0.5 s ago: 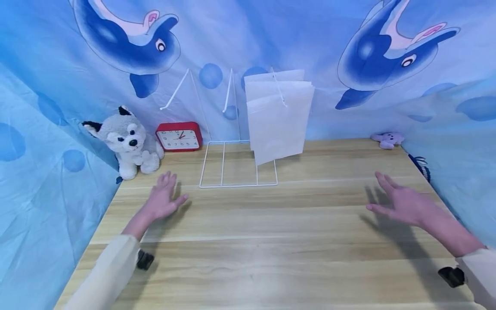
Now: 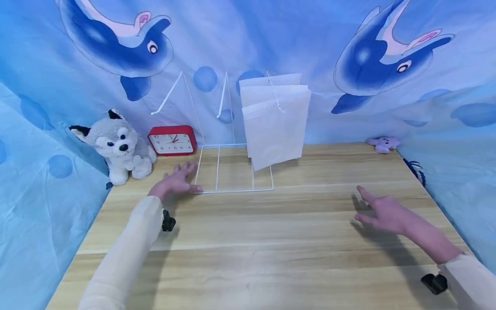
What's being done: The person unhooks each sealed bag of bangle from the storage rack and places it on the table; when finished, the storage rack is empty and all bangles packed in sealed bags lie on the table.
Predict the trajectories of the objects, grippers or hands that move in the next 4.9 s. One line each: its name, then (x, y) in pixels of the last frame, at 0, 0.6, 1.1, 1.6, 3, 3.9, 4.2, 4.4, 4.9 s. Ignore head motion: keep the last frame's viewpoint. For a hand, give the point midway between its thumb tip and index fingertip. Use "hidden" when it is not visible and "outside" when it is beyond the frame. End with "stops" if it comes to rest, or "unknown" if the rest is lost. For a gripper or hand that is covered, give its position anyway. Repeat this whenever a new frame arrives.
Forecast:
sealed bag with white bangle: (276, 131) (276, 131) (276, 131) (276, 131) (277, 133) (281, 144) (290, 149) (301, 152) (350, 161)
right hand: (354, 203) (335, 196) (321, 150) (311, 106) (285, 100) (291, 107) (305, 111) (316, 114) (373, 131)

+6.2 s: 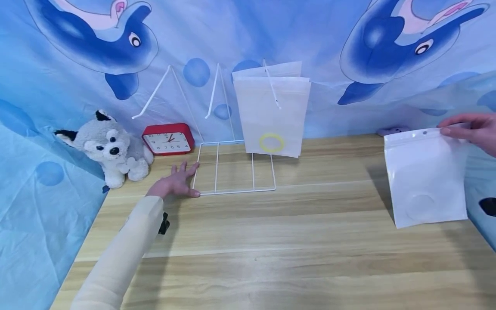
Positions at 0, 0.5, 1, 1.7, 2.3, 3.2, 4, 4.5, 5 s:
sealed bag with white bangle: (427, 177) (408, 180) (404, 182) (396, 181) (444, 216) stops
right hand: (434, 127) (421, 138) (412, 147) (410, 148) (390, 127) (313, 95) (304, 89) (301, 89) (290, 85)

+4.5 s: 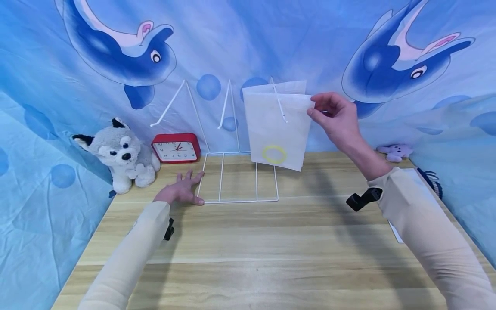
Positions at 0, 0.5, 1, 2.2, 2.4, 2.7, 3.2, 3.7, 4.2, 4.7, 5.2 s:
sealed bag with yellow bangle: (278, 130) (278, 131) (277, 131) (277, 136) (280, 139) (282, 143) (285, 152) (286, 157) (308, 163) (345, 172) (366, 170)
right hand: (306, 104) (296, 100) (290, 100) (289, 102) (291, 104) (293, 109) (297, 115) (300, 119) (323, 126) (364, 137) (389, 141)

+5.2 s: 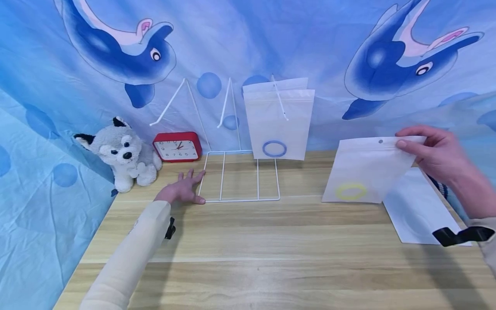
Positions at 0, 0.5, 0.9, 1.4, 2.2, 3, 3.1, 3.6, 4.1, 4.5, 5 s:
sealed bag with yellow bangle: (369, 170) (364, 169) (350, 171) (348, 175) (347, 180) stops
right hand: (393, 139) (382, 132) (359, 133) (352, 143) (348, 148) (346, 149) (346, 150) (348, 147) (340, 139) (317, 112) (300, 93)

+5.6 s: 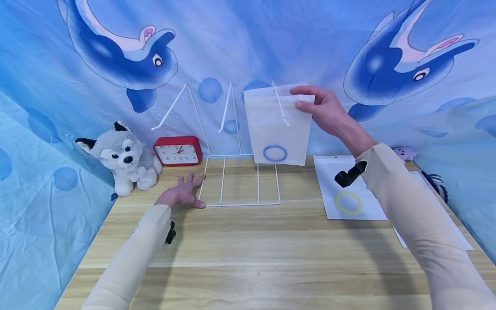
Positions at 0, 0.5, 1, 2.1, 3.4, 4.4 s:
sealed bag with blue bangle: (279, 129) (279, 132) (282, 142) (287, 156) (314, 203) (306, 234)
right hand: (288, 96) (288, 98) (293, 107) (302, 119) (336, 174) (316, 188)

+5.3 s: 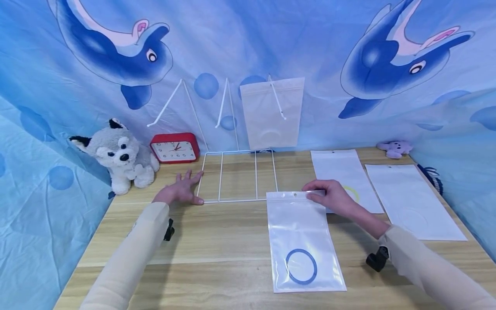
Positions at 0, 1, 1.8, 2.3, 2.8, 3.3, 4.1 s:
right hand: (302, 195) (298, 202) (298, 201) (306, 160) (307, 105) (302, 82) (287, 80)

